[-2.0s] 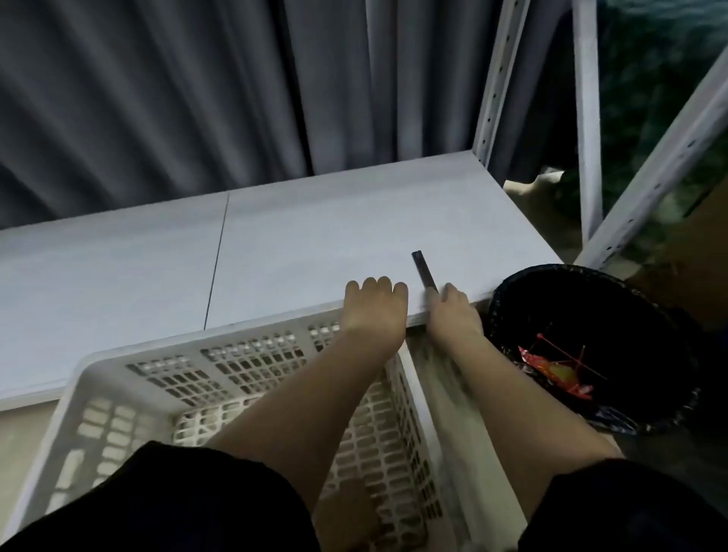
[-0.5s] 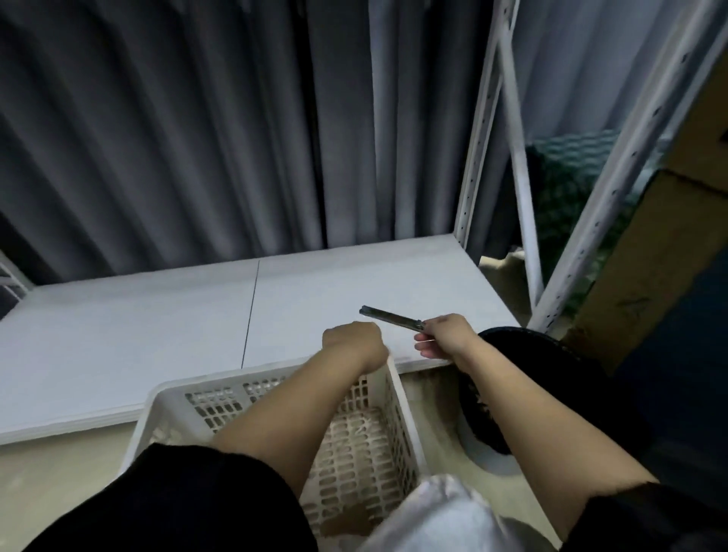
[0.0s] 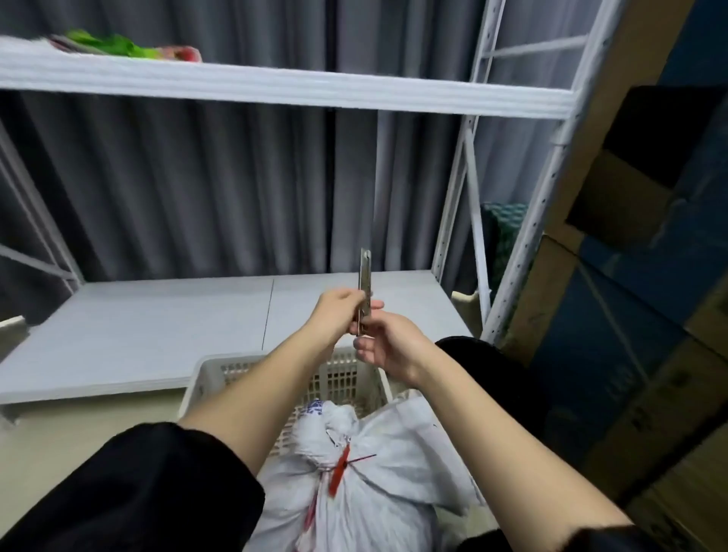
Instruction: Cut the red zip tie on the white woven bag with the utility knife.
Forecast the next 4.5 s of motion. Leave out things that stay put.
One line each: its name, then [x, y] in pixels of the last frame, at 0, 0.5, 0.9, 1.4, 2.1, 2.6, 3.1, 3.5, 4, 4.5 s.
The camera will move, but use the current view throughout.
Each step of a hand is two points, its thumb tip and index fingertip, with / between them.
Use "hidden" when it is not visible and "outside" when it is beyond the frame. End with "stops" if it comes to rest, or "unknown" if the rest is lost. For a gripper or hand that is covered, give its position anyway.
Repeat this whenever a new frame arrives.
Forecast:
metal utility knife: [364, 291] [327, 340] [317, 370] [318, 379] [314, 382] [314, 393] [314, 399] [316, 408] [311, 420] [319, 427]
left hand: [363, 295]/[376, 299] [322, 318]/[357, 334] [304, 336]/[332, 374] [304, 334]/[330, 373] [309, 342]/[328, 375] [301, 337]/[326, 367] [297, 353]/[324, 385] [308, 370]/[328, 401] [295, 376]/[327, 404] [309, 387]/[340, 413]
right hand: [360, 318]/[356, 315] [339, 364]/[313, 377] [326, 396]/[309, 431] [331, 392]/[321, 448] [324, 396]/[307, 441] [321, 402]/[290, 428] [326, 409]/[305, 461] [332, 407]/[306, 459] [322, 416]/[299, 441] [325, 413]/[310, 445]

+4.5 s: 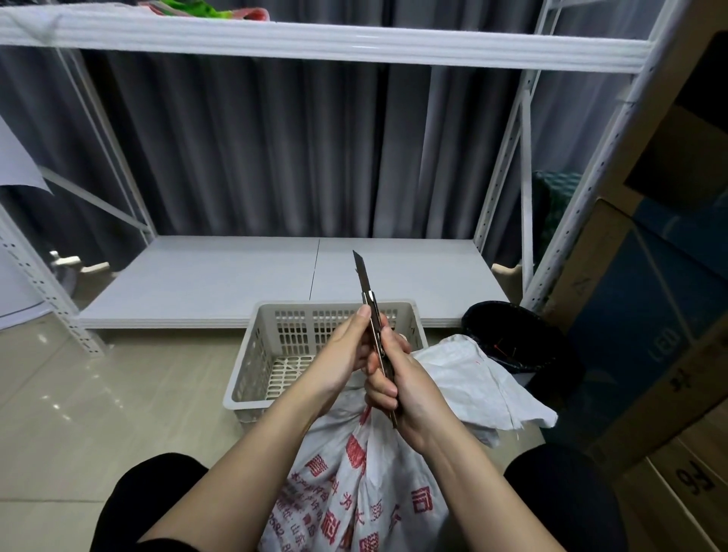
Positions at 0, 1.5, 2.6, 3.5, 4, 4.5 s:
metal utility knife: [378, 336] [443, 368] [414, 357] [417, 409] [411, 435] [402, 432]
white woven bag with red print: [364, 472] [374, 450] [368, 434] [373, 446] [377, 453] [375, 455]
left hand: [370, 303]/[395, 327] [401, 365]/[426, 379] [383, 347]/[383, 361] [382, 345]/[379, 366] stops
right hand: [382, 326]/[371, 347] [399, 382]/[432, 380] [376, 382]/[399, 373] [423, 402]/[403, 419] [412, 428]/[397, 448] [404, 427]/[389, 445]

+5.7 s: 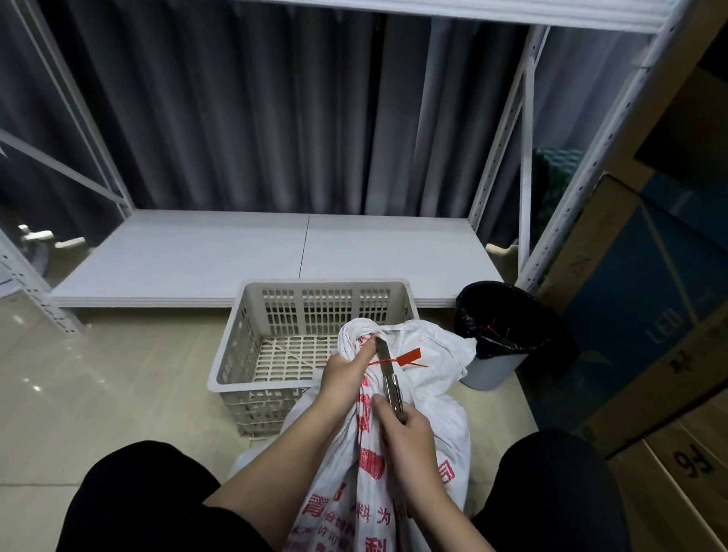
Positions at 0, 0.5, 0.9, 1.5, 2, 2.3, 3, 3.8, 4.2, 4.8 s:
metal utility knife: [395, 401] [385, 396] [386, 399] [387, 394] [393, 404] [398, 377] [416, 314] [435, 243] [503, 256] [553, 308]
red zip tie: [403, 359] [403, 359] [403, 359] [403, 359] [403, 359] [403, 359] [391, 338] [392, 257] [474, 255] [531, 302]
white woven bag with red print: [366, 450] [363, 449] [361, 447] [362, 443] [363, 442] [359, 434] [364, 429] [369, 422] stops
left hand: [374, 337]/[373, 356] [372, 334]/[367, 360] [374, 331]/[367, 357] [370, 331]/[359, 362] [360, 327]/[357, 358] [356, 319]/[356, 352] [376, 353]/[367, 338] [340, 266]/[350, 263] [425, 241]/[428, 246] [483, 288]/[483, 289]
right hand: [370, 396]/[366, 418] [373, 397]/[377, 438] [377, 401]/[396, 442] [380, 396]/[399, 437] [383, 409]/[412, 457] [394, 379]/[417, 418] [398, 324]/[398, 331] [415, 248]/[411, 252] [481, 266]/[477, 272] [540, 313]/[535, 320]

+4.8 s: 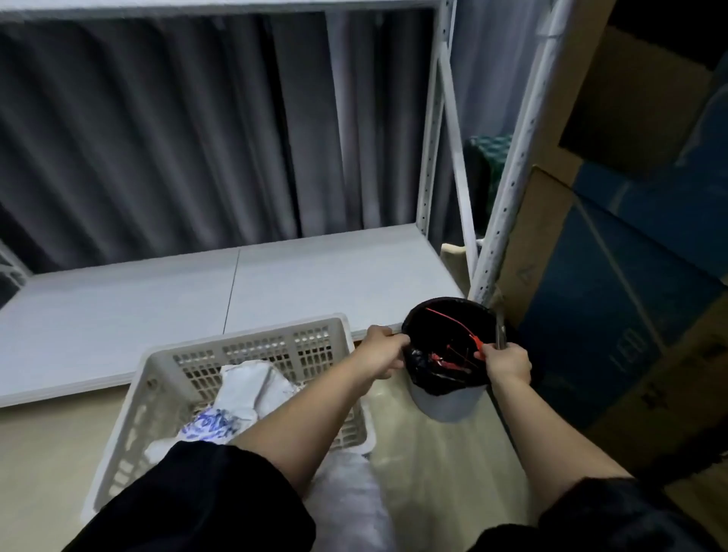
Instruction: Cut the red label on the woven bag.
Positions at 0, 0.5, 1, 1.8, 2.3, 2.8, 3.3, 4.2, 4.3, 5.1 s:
metal utility knife: [500, 335] [453, 356] [292, 411] [341, 333] [353, 267] [314, 281] [309, 371] [217, 318] [248, 288] [249, 280]
red zip tie: [471, 337] [467, 367] [460, 413] [460, 413] hidden hidden hidden hidden hidden hidden
white woven bag with red print: [324, 484] [324, 484] [297, 492] [292, 437] [292, 430] [276, 451] [289, 446] [286, 452] [292, 451] [293, 455]
left hand: [404, 337]/[401, 340] [395, 357]/[393, 359] [199, 378]/[183, 392] [194, 385]/[177, 319] [166, 424]/[161, 340] [100, 235]/[75, 146] [49, 269]/[88, 229] [49, 282]/[33, 242] [75, 297]/[49, 266] [149, 301]/[35, 337]
right hand: [487, 344]/[483, 351] [435, 358]/[441, 365] [230, 394]/[254, 399] [302, 304]/[320, 321] [273, 261]/[331, 242] [221, 289]/[298, 288] [256, 404]/[285, 377] [180, 336]/[191, 337] [216, 306]/[233, 307] [220, 295]/[236, 300]

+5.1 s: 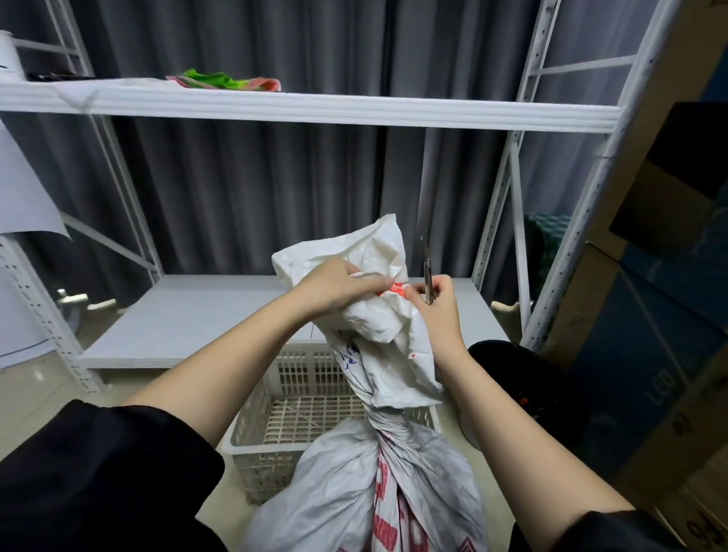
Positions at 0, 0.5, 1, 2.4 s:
metal utility knife: [428, 279] [425, 274] [424, 293] [406, 292]
left hand: [390, 279]/[352, 284] [369, 299]/[362, 292] [369, 286]/[361, 290] [369, 279]/[362, 289]
right hand: [407, 286]/[421, 288] [411, 285]/[424, 291] [427, 296]/[430, 307] [406, 297]/[419, 288]

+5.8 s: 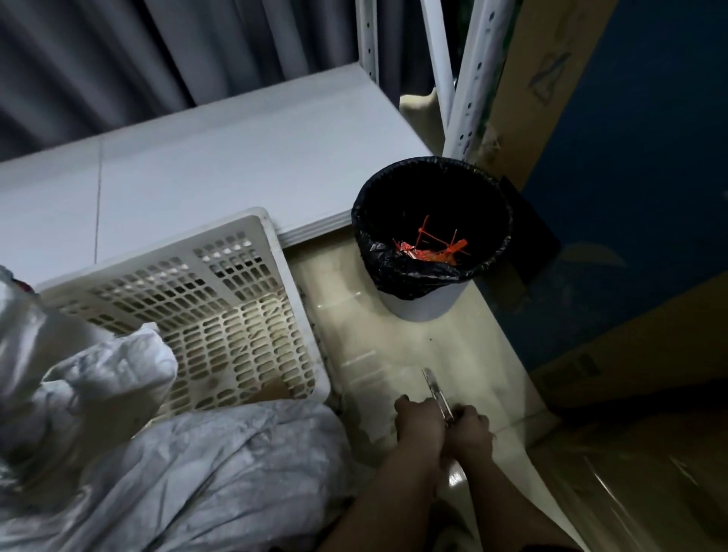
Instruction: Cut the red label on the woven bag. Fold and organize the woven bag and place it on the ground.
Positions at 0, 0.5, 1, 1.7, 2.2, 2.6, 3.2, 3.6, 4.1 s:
metal utility knife: [444, 412] [449, 439] [449, 439] [449, 439] [449, 439] [449, 439] [449, 439] hidden hidden
white woven bag with red print: [159, 461] [159, 461] [217, 481] [202, 423] [188, 426] [215, 452] [216, 468] [219, 472] [227, 508]

